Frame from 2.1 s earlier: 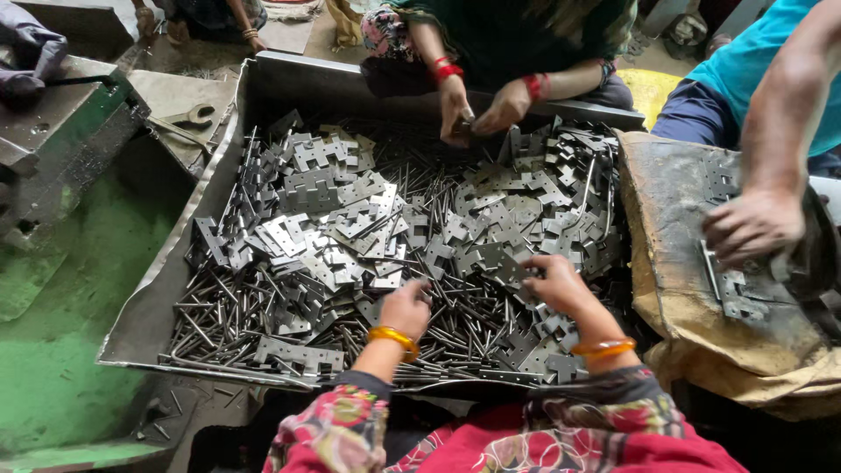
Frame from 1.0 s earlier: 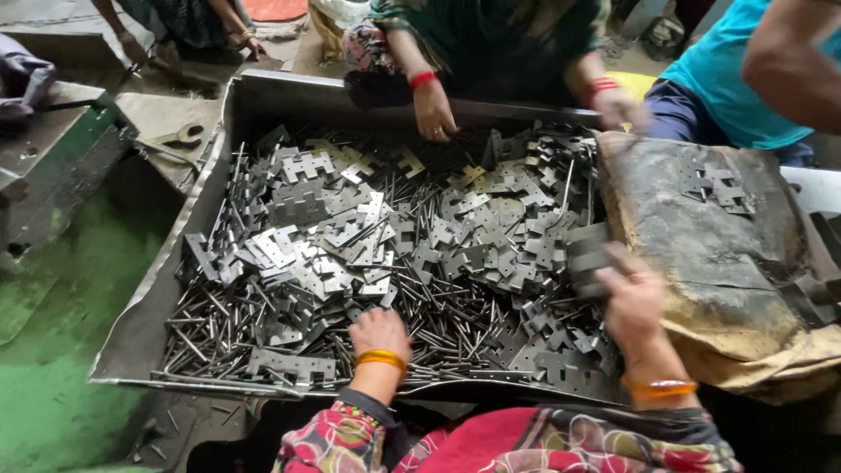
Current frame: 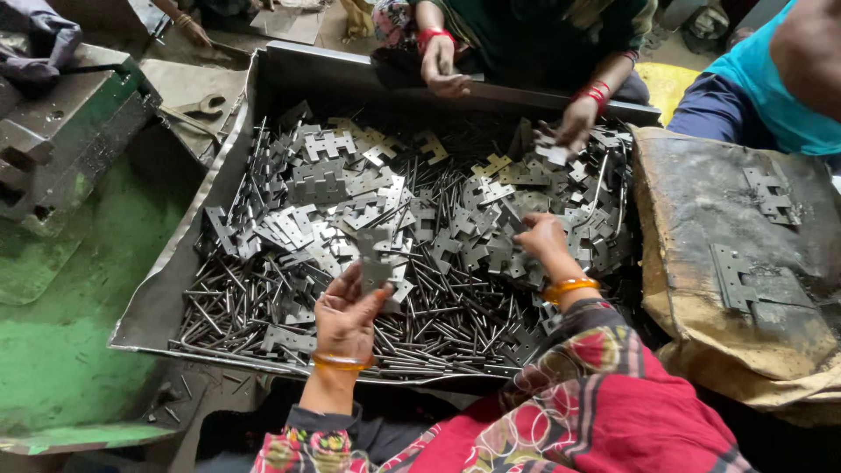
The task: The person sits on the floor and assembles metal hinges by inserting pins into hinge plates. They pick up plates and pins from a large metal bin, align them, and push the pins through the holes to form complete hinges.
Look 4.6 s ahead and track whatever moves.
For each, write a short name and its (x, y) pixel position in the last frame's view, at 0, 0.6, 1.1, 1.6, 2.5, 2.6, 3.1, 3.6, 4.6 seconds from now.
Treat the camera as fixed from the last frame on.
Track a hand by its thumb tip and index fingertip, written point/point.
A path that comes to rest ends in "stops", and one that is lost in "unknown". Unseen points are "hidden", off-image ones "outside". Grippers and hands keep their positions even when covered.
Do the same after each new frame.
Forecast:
steel hinge plate: (373, 259) (466, 329) (472, 326) hidden hidden hidden hidden hidden hidden
steel hinge plate: (514, 221) (544, 286) (483, 335) (804, 260) (765, 278) (765, 278) (765, 278) hidden hidden
steel hinge plate: hidden hidden hidden hidden (444, 295) (454, 314) (415, 306) hidden hidden
steel hinge plate: hidden hidden hidden hidden hidden (544, 266) (557, 280) (531, 286) hidden
left hand: (381, 293)/(363, 256) (454, 323)/(454, 318) (466, 292)/(474, 290) (410, 304)/(411, 297) (437, 305)/(435, 292) (440, 315)/(441, 303) (437, 296)/(442, 285) (460, 289)/(441, 273) (400, 287)/(401, 283)
right hand: (515, 236)/(523, 218) (551, 312)/(544, 283) (477, 339)/(472, 299) (802, 285)/(816, 248) (548, 269)/(545, 251) (565, 280)/(558, 262) (567, 263)/(566, 243) (543, 301)/(526, 263) (548, 281)/(547, 269)

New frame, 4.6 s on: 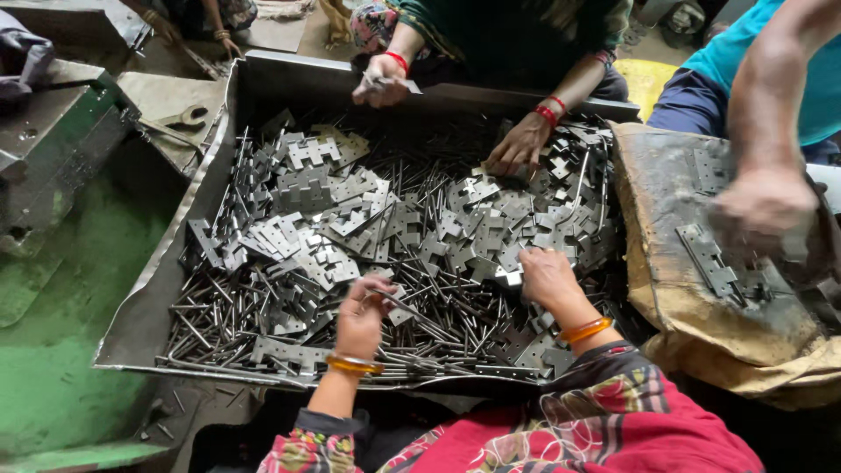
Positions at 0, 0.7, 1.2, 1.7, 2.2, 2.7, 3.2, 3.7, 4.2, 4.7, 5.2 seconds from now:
steel hinge plate: (513, 273) (589, 285) (445, 332) (716, 233) (713, 257) (713, 257) hidden hidden hidden hidden hidden
steel hinge plate: hidden hidden hidden hidden (435, 313) (425, 296) (440, 320) hidden hidden hidden hidden
steel hinge plate: hidden hidden hidden hidden hidden (533, 310) (514, 289) (703, 235) (729, 271) stops
steel hinge plate: hidden hidden hidden hidden hidden hidden hidden hidden (408, 307) (457, 334) (449, 341)
steel hinge plate: hidden hidden hidden hidden hidden hidden hidden hidden (543, 305) (557, 310) (550, 273)
left hand: (381, 291)/(381, 286) (405, 323)/(410, 315) (429, 305)/(453, 305) (430, 372)/(460, 350) (444, 319)/(441, 303) (412, 293)/(417, 278) (433, 299)/(444, 287) (398, 317)/(394, 310) (401, 298)/(411, 290) (440, 336)/(441, 332) (425, 354)/(429, 349)
right hand: (530, 276)/(528, 265) (584, 288)/(563, 255) (467, 354)/(440, 313) (710, 249)/(722, 214) (542, 300)/(561, 291) (558, 311)/(552, 300) (509, 311)/(511, 269) (707, 255)/(707, 224) (530, 314)/(560, 296) (576, 298)/(578, 286) (588, 275)/(589, 263)

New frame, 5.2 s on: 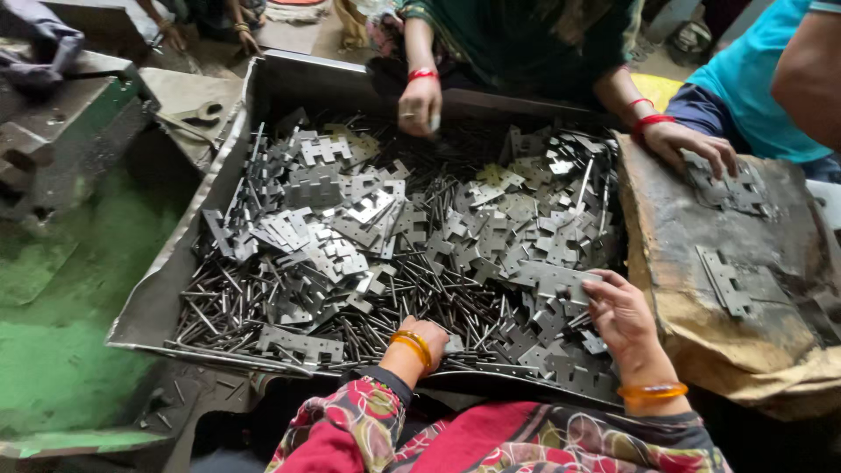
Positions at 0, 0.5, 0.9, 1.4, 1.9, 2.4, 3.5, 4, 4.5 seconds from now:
steel hinge plate: (452, 343) (385, 303) hidden hidden hidden hidden hidden hidden hidden
steel hinge plate: (555, 280) (489, 289) (540, 302) (745, 269) (755, 295) hidden hidden hidden hidden
steel hinge plate: hidden hidden hidden (393, 288) (363, 293) (431, 292) hidden hidden hidden
steel hinge plate: hidden hidden hidden hidden hidden (574, 300) (648, 250) (752, 279) (752, 279)
steel hinge plate: hidden hidden hidden hidden hidden hidden hidden (418, 330) (418, 302)
steel hinge plate: hidden hidden hidden hidden hidden hidden hidden (585, 290) (531, 298)
left hand: (428, 354)/(432, 349) (382, 275)/(397, 269) (468, 323)/(467, 302) (394, 324)/(393, 312) (380, 283)/(376, 275) (415, 298)/(414, 293) (317, 337)/(319, 332) (421, 318)/(404, 319) (418, 310)/(424, 301)
right hand: (592, 283)/(594, 272) (502, 309)/(497, 284) (552, 314)/(538, 291) (760, 282)/(763, 252) (535, 271)/(544, 258) (604, 302)/(601, 289) (657, 275)/(667, 243) (543, 313)/(562, 308) (550, 317)/(548, 308)

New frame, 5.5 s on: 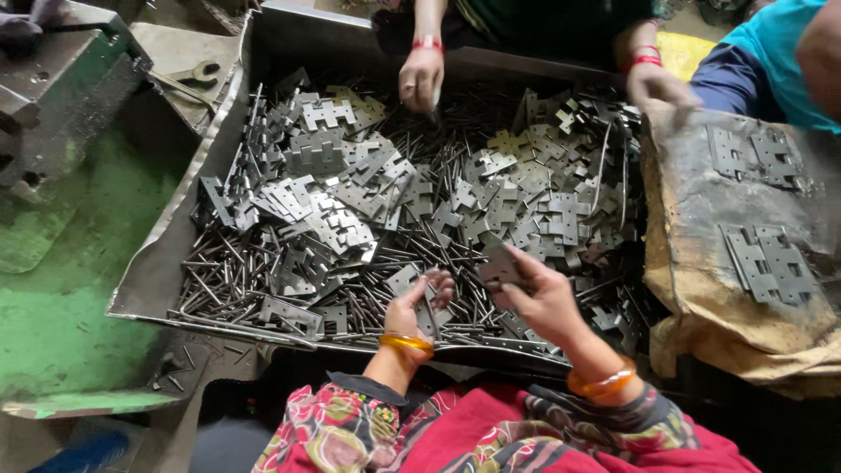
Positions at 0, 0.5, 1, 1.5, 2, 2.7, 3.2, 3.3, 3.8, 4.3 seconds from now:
steel hinge plate: (499, 269) (489, 289) outside (796, 240) (796, 240) (796, 240) hidden hidden hidden hidden
steel hinge plate: hidden hidden (317, 315) (434, 291) (365, 251) (434, 330) (413, 303) (433, 311) hidden hidden
steel hinge plate: hidden hidden hidden (534, 335) (573, 268) (555, 288) (534, 279) (518, 266) (484, 290) (744, 218)
left hand: (415, 276)/(431, 271) (383, 317)/(365, 300) (302, 304)/(288, 294) (420, 294)/(430, 286) (378, 239)/(387, 219) (413, 340)/(417, 328) (431, 302)/(433, 282) (449, 312)/(447, 278) (434, 321)/(421, 300) (329, 311)/(330, 297)
right hand: (503, 287)/(502, 244) (524, 299)/(505, 273) (760, 259)/(770, 231) (568, 353)/(551, 342) (572, 268)/(565, 255) (571, 274)/(564, 273) (540, 295)/(525, 270) (520, 300)/(502, 291) (502, 300)/(489, 267) (735, 248)/(748, 214)

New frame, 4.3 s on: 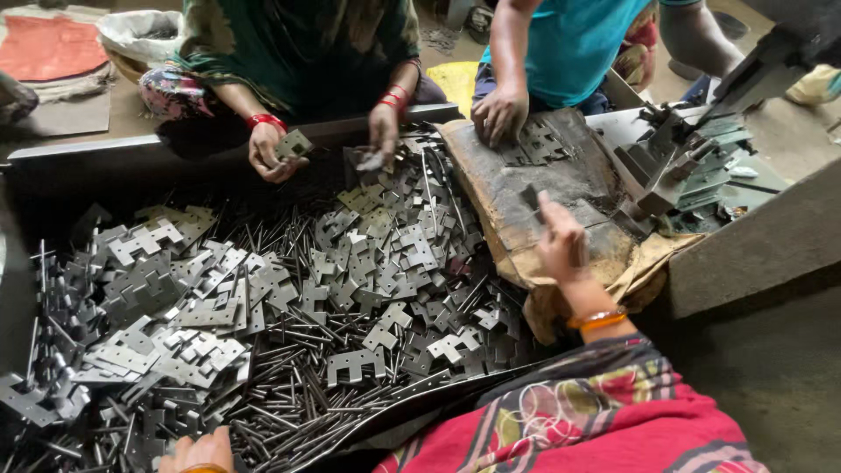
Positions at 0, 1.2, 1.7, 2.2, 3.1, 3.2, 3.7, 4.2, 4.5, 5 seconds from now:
steel hinge plate: (535, 204) (552, 233) hidden hidden hidden hidden hidden hidden hidden hidden
steel hinge plate: hidden (333, 403) (283, 408) hidden hidden hidden hidden hidden hidden hidden
steel hinge plate: hidden (426, 343) (409, 299) (454, 253) (557, 235) (557, 235) (557, 235) hidden hidden hidden
steel hinge plate: hidden hidden hidden hidden (292, 377) (292, 377) (289, 376) (329, 359) hidden hidden
steel hinge plate: hidden hidden hidden hidden hidden hidden (418, 321) (331, 363) (467, 267) (549, 222)
left hand: (224, 449)/(221, 432) (318, 428)/(319, 412) (279, 386)/(294, 368) (373, 371)/(360, 343) (299, 397)/(305, 383) (322, 416)/(325, 404) (307, 379)/(312, 373) (338, 365)/(342, 355) (228, 406)/(198, 403) (328, 388)/(314, 391)
right hand: (544, 226)/(539, 198) (439, 348)/(430, 342) (408, 299)/(399, 282) (476, 267)/(464, 246) (454, 356)/(437, 352) (454, 356)/(443, 352) (422, 298)/(411, 294) (373, 379)/(349, 347) (487, 270)/(477, 244) (474, 268)/(465, 263)

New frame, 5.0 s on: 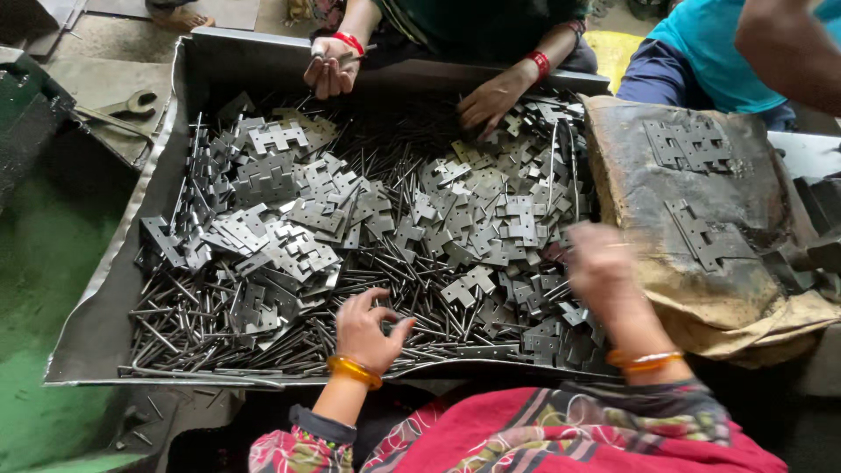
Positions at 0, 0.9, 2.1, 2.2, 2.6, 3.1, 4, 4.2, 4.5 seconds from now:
steel hinge plate: (559, 250) (485, 274) (717, 179) (709, 191) (684, 225) (684, 225) hidden hidden hidden
steel hinge plate: hidden hidden hidden hidden (409, 312) (316, 265) (363, 310) (371, 317) (340, 285)
steel hinge plate: hidden hidden hidden hidden (455, 262) (454, 239) (505, 267) (510, 271) (488, 271)
left hand: (405, 321)/(391, 319) (395, 300)/(394, 291) (284, 294)/(274, 284) (293, 300)/(287, 291) (401, 321)/(385, 309) (323, 290)/(314, 271) (349, 311)/(357, 291) (354, 319)/(357, 314) (357, 296)/(359, 293)
right hand: (582, 256)/(575, 248) (494, 273)/(490, 262) (703, 215)/(719, 183) (697, 221)/(716, 188) (462, 267)/(466, 240) (456, 253)/(459, 233) (521, 277)/(511, 260) (524, 279)/(516, 262) (490, 283)/(484, 266)

